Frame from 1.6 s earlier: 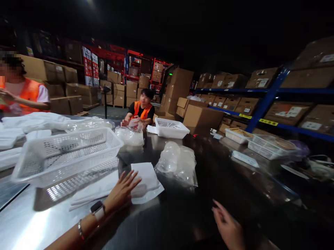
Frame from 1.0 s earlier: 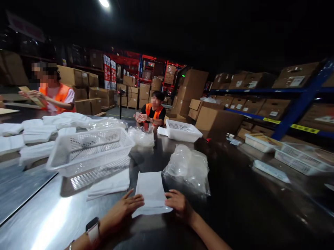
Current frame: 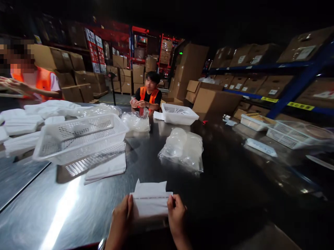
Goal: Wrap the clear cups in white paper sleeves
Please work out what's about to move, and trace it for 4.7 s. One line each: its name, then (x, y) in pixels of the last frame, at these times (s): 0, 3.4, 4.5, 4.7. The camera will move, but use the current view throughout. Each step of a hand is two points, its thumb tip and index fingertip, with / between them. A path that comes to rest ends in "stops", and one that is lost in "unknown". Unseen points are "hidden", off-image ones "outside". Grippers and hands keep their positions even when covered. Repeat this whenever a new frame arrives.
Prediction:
plastic bag of clear cups: (183, 149) (182, 146) (194, 151) (196, 152)
right hand: (170, 196)/(168, 203) (172, 148)/(174, 149) unknown

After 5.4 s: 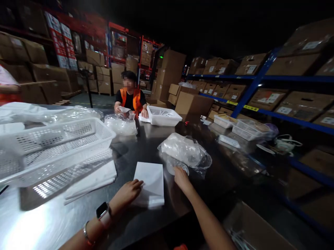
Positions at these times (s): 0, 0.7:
left hand: (138, 191)/(140, 196) (136, 184)/(143, 183)

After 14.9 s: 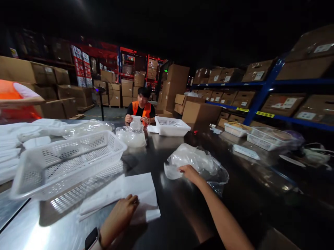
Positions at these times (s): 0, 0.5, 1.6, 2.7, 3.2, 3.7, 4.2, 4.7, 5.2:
white paper sleeve: (141, 197) (144, 195) (144, 194) (147, 191) (153, 193) (155, 196) (155, 200) (154, 205) (152, 210)
clear cup: (173, 171) hidden (167, 167) hidden hidden hidden hidden hidden hidden
left hand: (131, 207)/(139, 209) (134, 210)/(135, 217) (135, 208)/(137, 216) (132, 208)/(147, 190) (137, 216)/(140, 214) (142, 214)/(138, 223) (143, 209)/(139, 218) unknown

